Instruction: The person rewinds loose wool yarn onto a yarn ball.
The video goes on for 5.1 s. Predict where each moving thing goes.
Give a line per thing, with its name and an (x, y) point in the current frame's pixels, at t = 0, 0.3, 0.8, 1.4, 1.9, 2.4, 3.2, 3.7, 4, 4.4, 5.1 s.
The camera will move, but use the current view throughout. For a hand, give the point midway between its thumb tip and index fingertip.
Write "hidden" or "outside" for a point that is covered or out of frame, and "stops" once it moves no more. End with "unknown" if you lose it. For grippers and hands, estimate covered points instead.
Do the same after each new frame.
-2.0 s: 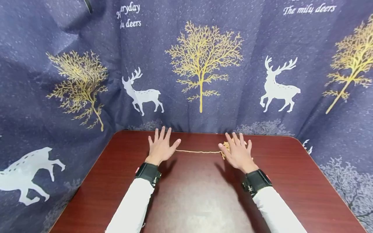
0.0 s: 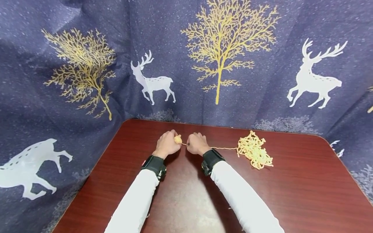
small yellow yarn ball: (178, 139) (181, 137) (192, 135) (199, 134) (208, 136) (212, 133) (195, 125) (198, 124) (220, 128) (217, 126) (214, 124)
left hand: (177, 141) (181, 139) (192, 135) (200, 135) (210, 137) (211, 133) (194, 125) (199, 125) (219, 128) (217, 126) (213, 122)
right hand: (188, 148) (191, 145) (203, 141) (210, 143) (213, 138) (215, 138) (234, 148) (255, 151) (226, 138) (219, 136) (220, 135)

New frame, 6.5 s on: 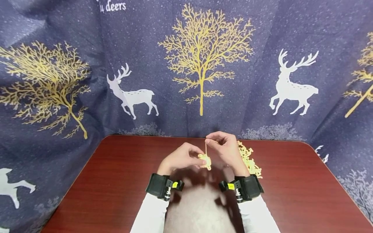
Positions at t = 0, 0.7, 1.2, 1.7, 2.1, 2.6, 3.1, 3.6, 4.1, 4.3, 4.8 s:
small yellow yarn ball: (205, 161) (197, 134) (193, 137) (203, 157) (203, 149) (194, 133) (197, 142) (205, 157) (197, 134) (194, 133) (199, 143)
left hand: (206, 163) (194, 135) (194, 137) (204, 159) (202, 150) (192, 134) (199, 144) (204, 157) (193, 136) (192, 134) (201, 145)
right hand: (206, 140) (202, 142) (201, 145) (211, 136) (207, 138) (198, 149) (204, 143) (209, 139) (203, 145) (198, 149) (205, 142)

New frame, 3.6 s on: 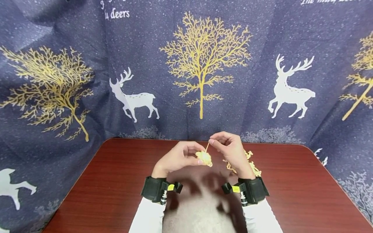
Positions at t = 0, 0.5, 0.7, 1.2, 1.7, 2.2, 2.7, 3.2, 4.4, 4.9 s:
small yellow yarn ball: (205, 158) (197, 136) (194, 135) (199, 145) (207, 157) (199, 138) (195, 136) (207, 159) (192, 135) (203, 155)
left hand: (204, 159) (193, 137) (192, 136) (201, 147) (206, 158) (196, 139) (194, 138) (207, 160) (191, 136) (204, 157)
right hand: (209, 141) (203, 147) (199, 151) (205, 144) (212, 139) (204, 146) (201, 150) (210, 142) (200, 150) (208, 142)

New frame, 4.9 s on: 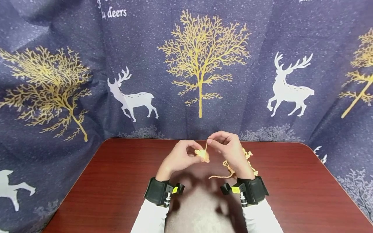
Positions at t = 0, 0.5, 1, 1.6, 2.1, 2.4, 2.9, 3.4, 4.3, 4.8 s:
small yellow yarn ball: (202, 155) (207, 155) (190, 130) (192, 134) (198, 141) (204, 151) (206, 151) (192, 132) (206, 158) (197, 138)
left hand: (203, 157) (205, 157) (185, 132) (189, 134) (198, 140) (204, 151) (203, 151) (190, 132) (204, 157) (193, 138)
right hand: (207, 141) (212, 136) (202, 149) (200, 150) (205, 145) (209, 141) (207, 142) (198, 150) (210, 140) (203, 145)

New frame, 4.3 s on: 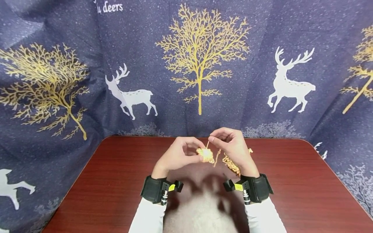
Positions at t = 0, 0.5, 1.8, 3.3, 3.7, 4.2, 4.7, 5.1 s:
small yellow yarn ball: (206, 155) (197, 136) (207, 158) (203, 149) (205, 150) (197, 134) stops
left hand: (204, 155) (192, 135) (205, 157) (202, 149) (203, 150) (195, 131) (192, 130) (192, 129)
right hand: (210, 138) (202, 143) (213, 136) (208, 140) (208, 140) (202, 142) stops

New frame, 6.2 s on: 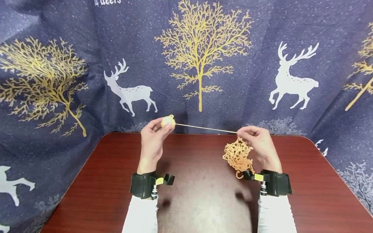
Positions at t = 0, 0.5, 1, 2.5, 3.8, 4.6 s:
small yellow yarn ball: (168, 122) (155, 121) (173, 124) (188, 129) (189, 134) (203, 150)
left hand: (168, 121) (154, 119) (172, 123) (186, 129) (190, 132) (205, 151)
right hand: (237, 133) (263, 132) (247, 132) (199, 142) (201, 140) (208, 134)

